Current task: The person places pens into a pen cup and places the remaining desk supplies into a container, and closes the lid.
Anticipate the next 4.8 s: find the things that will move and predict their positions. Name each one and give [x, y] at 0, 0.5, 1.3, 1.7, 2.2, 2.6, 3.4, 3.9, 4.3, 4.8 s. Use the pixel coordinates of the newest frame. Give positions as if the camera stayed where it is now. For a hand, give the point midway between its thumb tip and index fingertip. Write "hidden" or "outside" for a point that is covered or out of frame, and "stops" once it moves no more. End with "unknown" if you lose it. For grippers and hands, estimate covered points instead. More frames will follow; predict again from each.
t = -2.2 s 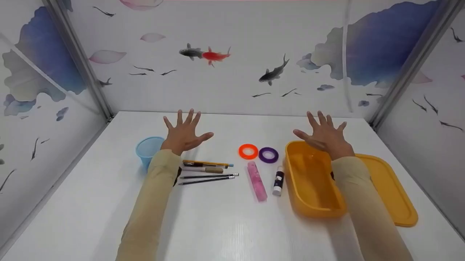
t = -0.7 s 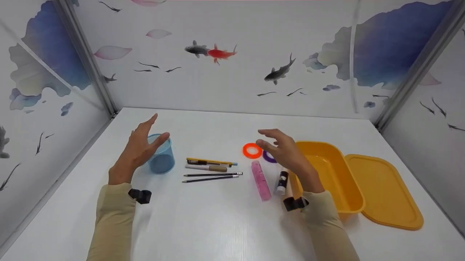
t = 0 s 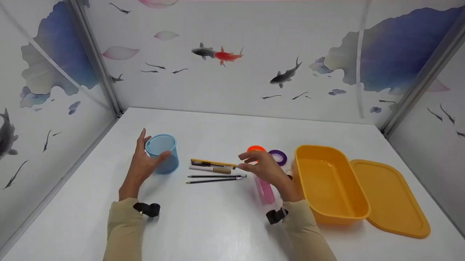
black pencil: [214, 180] [214, 180] [213, 182] [214, 183] [212, 182] [212, 175] [219, 145] [203, 132] [186, 134] [175, 143]
right hand: [242, 163] [241, 174] [241, 181] [242, 185] [240, 178] [236, 166] [243, 130] [227, 120] [210, 122] [193, 130]

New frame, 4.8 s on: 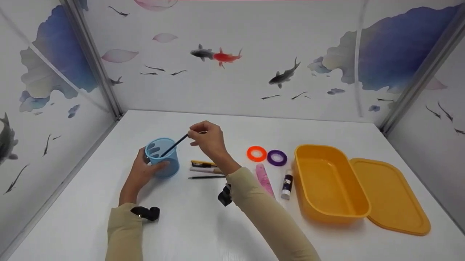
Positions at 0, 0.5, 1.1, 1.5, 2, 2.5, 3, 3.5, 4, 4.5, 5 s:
right hand: [194, 132] [187, 139] [188, 141] [200, 144] [218, 154] [233, 165] [234, 170] [239, 176] [240, 179] [238, 179] [234, 163]

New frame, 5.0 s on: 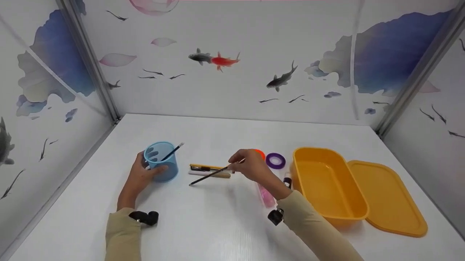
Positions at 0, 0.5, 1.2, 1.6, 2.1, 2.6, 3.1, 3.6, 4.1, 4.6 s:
black pencil: [213, 174] [211, 157] [198, 131] [188, 137] [181, 143] [174, 150] stops
right hand: [233, 167] [232, 146] [221, 121] [210, 122] [201, 128] [191, 136] [187, 140] [195, 141] [211, 147] [226, 154]

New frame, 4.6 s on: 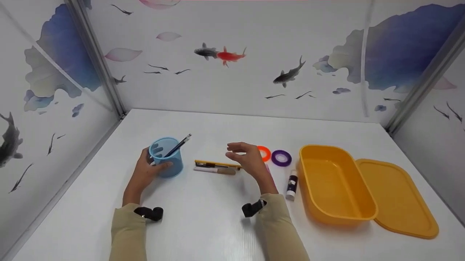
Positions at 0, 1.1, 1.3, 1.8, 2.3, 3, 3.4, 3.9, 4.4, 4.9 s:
yellow pencil: [219, 164] [220, 163] [220, 162] [219, 155] [217, 148] [209, 121] [195, 127] [187, 135] [179, 144] [176, 147]
right hand: [231, 151] [243, 166] [243, 166] [242, 152] [243, 135] [235, 104] [220, 108] [206, 120] [198, 130] [194, 133]

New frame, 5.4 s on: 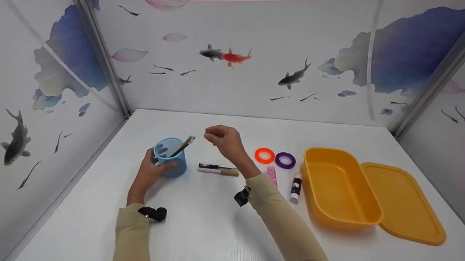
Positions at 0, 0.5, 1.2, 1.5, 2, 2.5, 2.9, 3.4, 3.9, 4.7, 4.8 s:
clear pen with black cap: [219, 167] [219, 167] [219, 167] [219, 167] [221, 169] [221, 169] [221, 167] [221, 158] [218, 151] [203, 125] [199, 126]
right hand: [209, 135] [225, 145] [237, 158] [239, 165] [240, 169] [243, 170] [242, 170] [237, 160] [231, 137] [224, 114] [221, 114]

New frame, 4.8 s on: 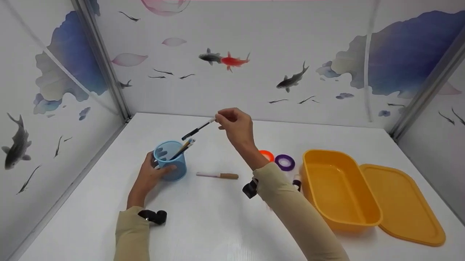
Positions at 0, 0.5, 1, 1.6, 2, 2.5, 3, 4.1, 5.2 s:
clear pen with black cap: [199, 129] [191, 135] [186, 142] [181, 148] stops
right hand: [220, 117] [209, 121] [202, 128] [196, 136] [195, 135] [204, 138] [219, 152] [232, 172] [230, 165]

